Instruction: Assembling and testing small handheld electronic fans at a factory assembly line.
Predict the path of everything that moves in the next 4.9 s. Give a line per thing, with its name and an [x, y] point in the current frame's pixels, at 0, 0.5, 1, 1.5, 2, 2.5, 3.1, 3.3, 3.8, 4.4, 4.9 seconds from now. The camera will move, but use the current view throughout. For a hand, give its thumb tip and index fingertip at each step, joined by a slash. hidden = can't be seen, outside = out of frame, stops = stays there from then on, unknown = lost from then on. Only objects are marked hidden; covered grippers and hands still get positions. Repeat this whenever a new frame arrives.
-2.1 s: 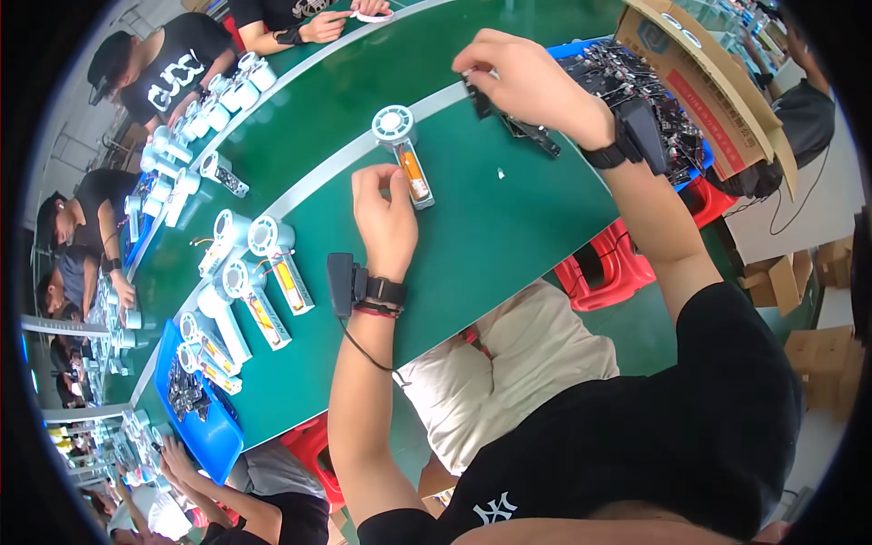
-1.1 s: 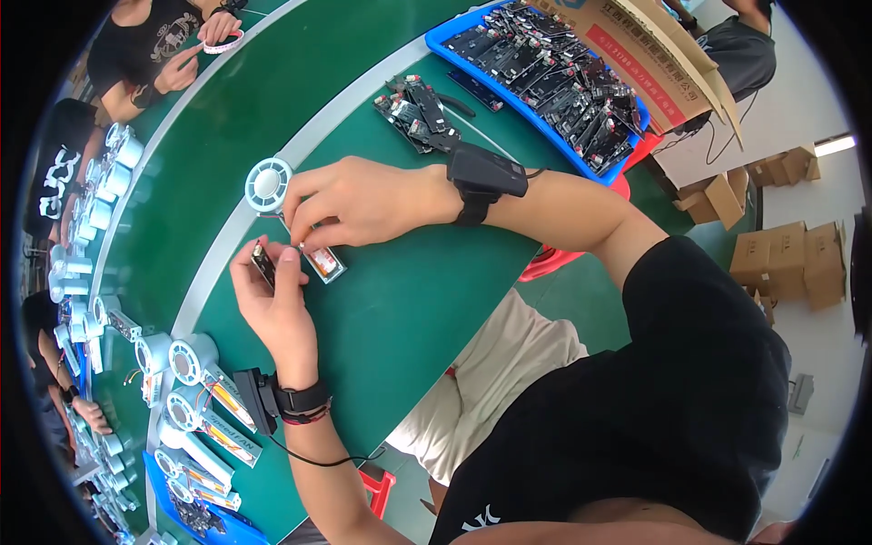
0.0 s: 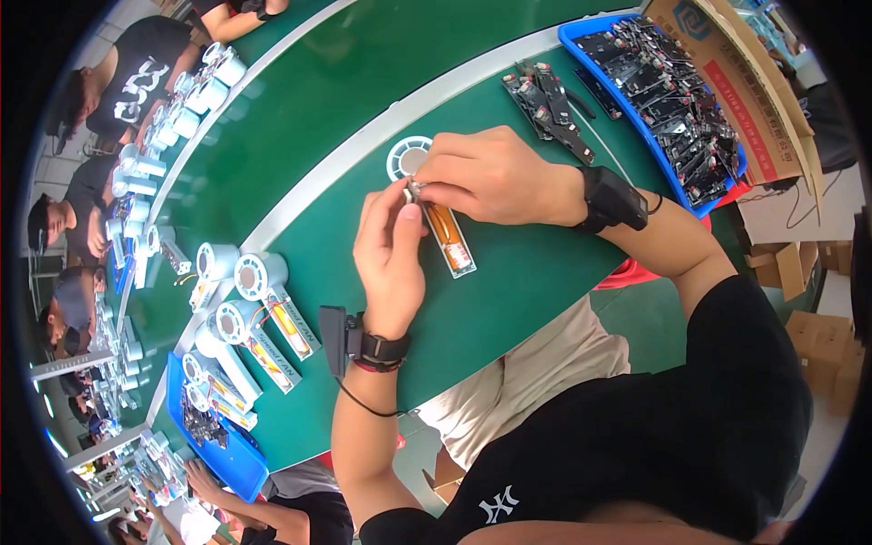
black circuit board: [413, 199] [394, 214] [400, 203] [403, 222] [408, 215] [389, 209] [388, 208] [362, 232] [374, 216] [380, 226] [403, 213]
left hand: [408, 208]/[409, 184] [391, 209]/[396, 185] [401, 209]/[397, 185] [406, 221]/[406, 203] [410, 219]/[413, 201] [411, 198]/[406, 187] [406, 211]/[390, 185] [383, 221]/[372, 193] [391, 218]/[375, 183] [403, 223]/[392, 190] [430, 215]/[416, 179]
right hand: [426, 191]/[427, 182] [422, 191]/[443, 188] [425, 199]/[439, 186] [432, 214]/[431, 200] [434, 223]/[434, 204] [455, 247]/[448, 235] [425, 197]/[422, 183] [411, 193]/[409, 181] [411, 197]/[402, 190] [418, 201]/[419, 194] [442, 196]/[439, 188]

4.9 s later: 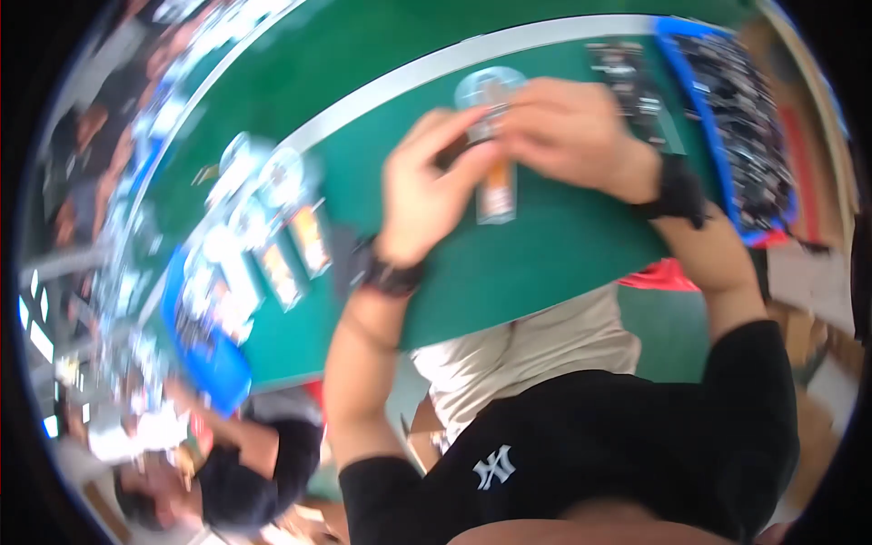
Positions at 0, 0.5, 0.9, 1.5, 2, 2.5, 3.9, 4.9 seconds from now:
black circuit board: [463, 142] [466, 148] [473, 146] [474, 142] [473, 160] [481, 173] [465, 146] [490, 140]
left hand: [491, 150]/[485, 111] [495, 154]/[483, 112] [497, 150]/[484, 113] [496, 145]/[478, 112] [492, 160]/[478, 124] [500, 169]/[490, 133] [488, 153]/[480, 116] [491, 152]/[491, 116]
right hand: [510, 134]/[510, 124] [510, 132]/[503, 120] [505, 136]/[503, 128] [500, 123]/[501, 127] [485, 111]/[482, 102] [492, 120]/[480, 103] [499, 123]/[498, 119] [506, 126]/[491, 102]

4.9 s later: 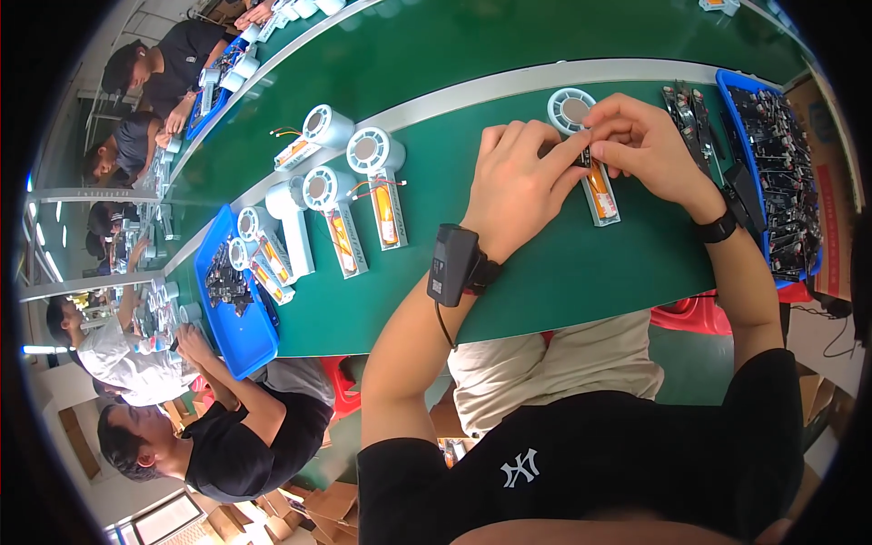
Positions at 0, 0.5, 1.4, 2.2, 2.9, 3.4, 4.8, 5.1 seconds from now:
black circuit board: [580, 159] [569, 159] [578, 156] [563, 144] [580, 176] [581, 171] [594, 190] [595, 183]
left hand: [578, 171]/[586, 138] [580, 165]/[585, 136] [576, 165]/[580, 132] [540, 150]/[529, 122] [575, 158]/[558, 147] [577, 158]/[559, 151] [558, 163]/[556, 149] [546, 157]/[543, 143]
right hand: [596, 149]/[586, 125] [594, 151]/[592, 128] [591, 145]/[576, 117] [582, 152]/[575, 142] [590, 154]/[587, 143] [592, 161]/[592, 150] [602, 169]/[589, 155] [580, 152]/[579, 147]

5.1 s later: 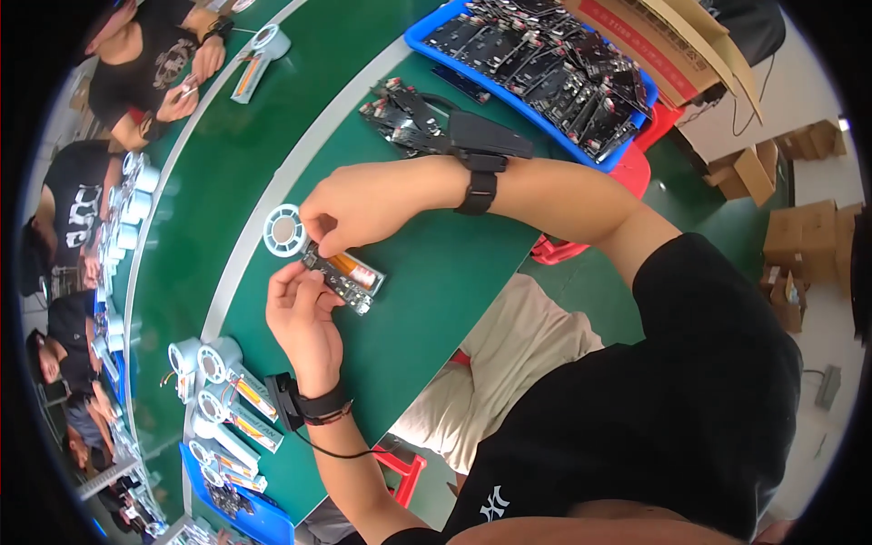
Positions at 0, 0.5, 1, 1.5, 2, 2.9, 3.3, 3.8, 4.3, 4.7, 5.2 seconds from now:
light-blue handheld fan with open handle: [323, 255] [321, 254] [310, 262] [303, 253] [295, 251] [151, 364] [148, 381] stops
black circuit board: [338, 282] [344, 279] [314, 310] [304, 298] [299, 295] [199, 352] [157, 379] stops
light-blue handheld fan with open handle: [234, 377] [234, 377] [234, 377] [234, 377] [234, 377] [234, 377] [253, 341] [288, 255] [270, 254] [286, 258] [286, 258]
black circuit board: hidden hidden hidden hidden hidden hidden hidden hidden hidden [266, 265] [275, 286]
left hand: [315, 271]/[308, 258] [319, 264]/[307, 254] [326, 252]/[316, 245] [378, 253]/[318, 231] [375, 252]/[313, 226] [325, 283]/[316, 290] [338, 297]/[335, 305] [313, 269]/[287, 255] [289, 263]/[277, 254] [273, 267]/[275, 260] [249, 279]/[252, 258]
right hand: [329, 248]/[332, 239] [333, 251]/[337, 237] [336, 244]/[342, 225] [345, 205]/[343, 198] [338, 225]/[330, 193] [193, 321]/[178, 300] [258, 333]/[224, 309] [344, 116]/[332, 89] [355, 104]/[343, 93] [227, 231]/[226, 223] [245, 267]/[239, 258]

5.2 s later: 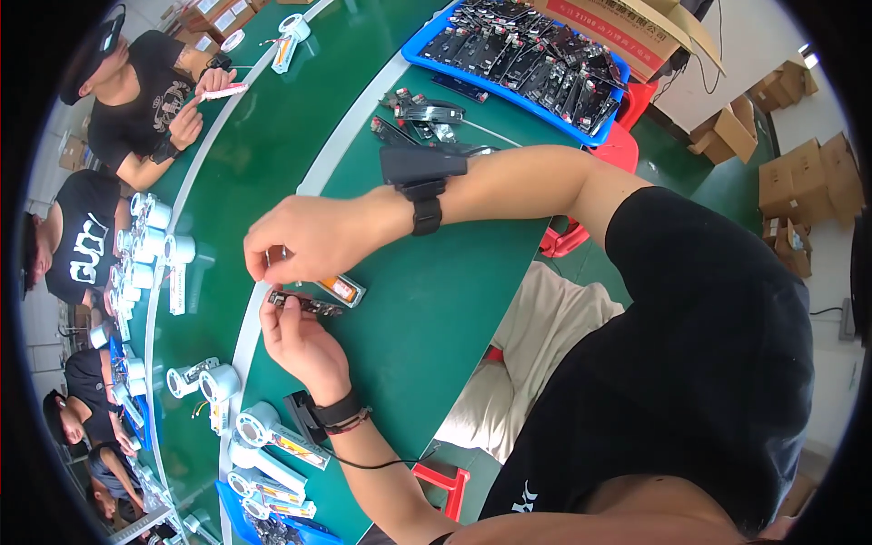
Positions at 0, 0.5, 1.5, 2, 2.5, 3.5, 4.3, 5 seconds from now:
black circuit board: [305, 304] [304, 318] [297, 312] [299, 322] [297, 325] [281, 299] stops
left hand: [279, 300]/[278, 280] [280, 307]/[275, 283] [276, 301]/[281, 277] [281, 301]/[294, 289] [280, 301]/[290, 284] [278, 295]/[264, 279] [287, 294]/[267, 277] [295, 289]/[272, 273]
right hand: [276, 285]/[269, 278] [302, 292]/[299, 287] [298, 279]/[297, 269] [309, 287]/[309, 273] [301, 283]/[305, 264] [285, 267]/[281, 265] [301, 277]/[306, 266] [295, 274]/[308, 269]

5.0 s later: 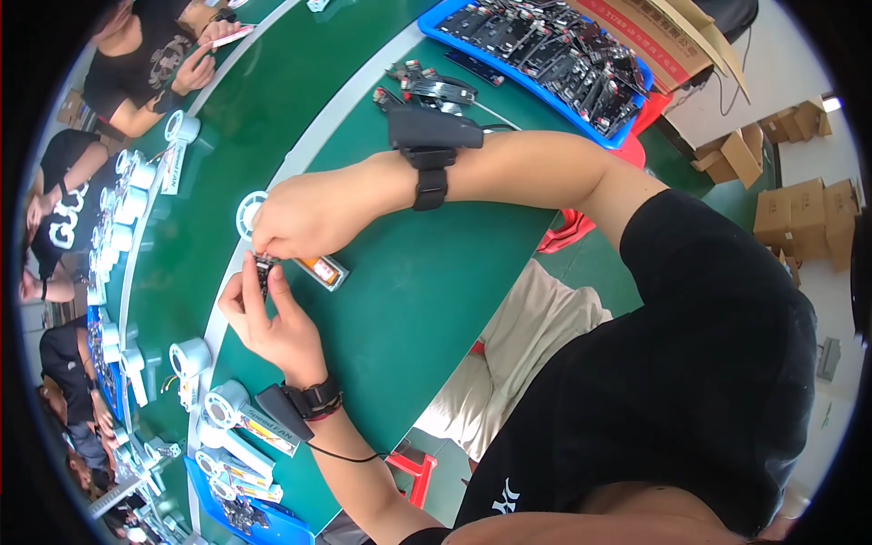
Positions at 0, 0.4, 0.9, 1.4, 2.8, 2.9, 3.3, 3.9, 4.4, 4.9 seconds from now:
black circuit board: [264, 277] [274, 278] [275, 268] [285, 260] [296, 287] [291, 290] [282, 294] [284, 274] [293, 282] [300, 284]
light-blue handheld fan with open handle: [176, 147] [176, 147] [176, 147] [168, 179] [225, 311] stops
left hand: [275, 268]/[250, 250] [283, 266]/[258, 248] [283, 258]/[256, 248] [290, 253]/[267, 245] [273, 261]/[278, 247] [263, 267]/[271, 248] [263, 276]/[262, 258] [293, 280]/[278, 253] [304, 280]/[288, 253] [307, 279]/[288, 253]
right hand: [276, 253]/[290, 247] [286, 262]/[303, 255] [258, 246]/[253, 233] [167, 177]/[145, 175] [296, 230]/[280, 221] [311, 244]/[296, 237] [306, 266]/[296, 260] [300, 260]/[299, 253] [304, 261]/[298, 255] [309, 266]/[306, 253]

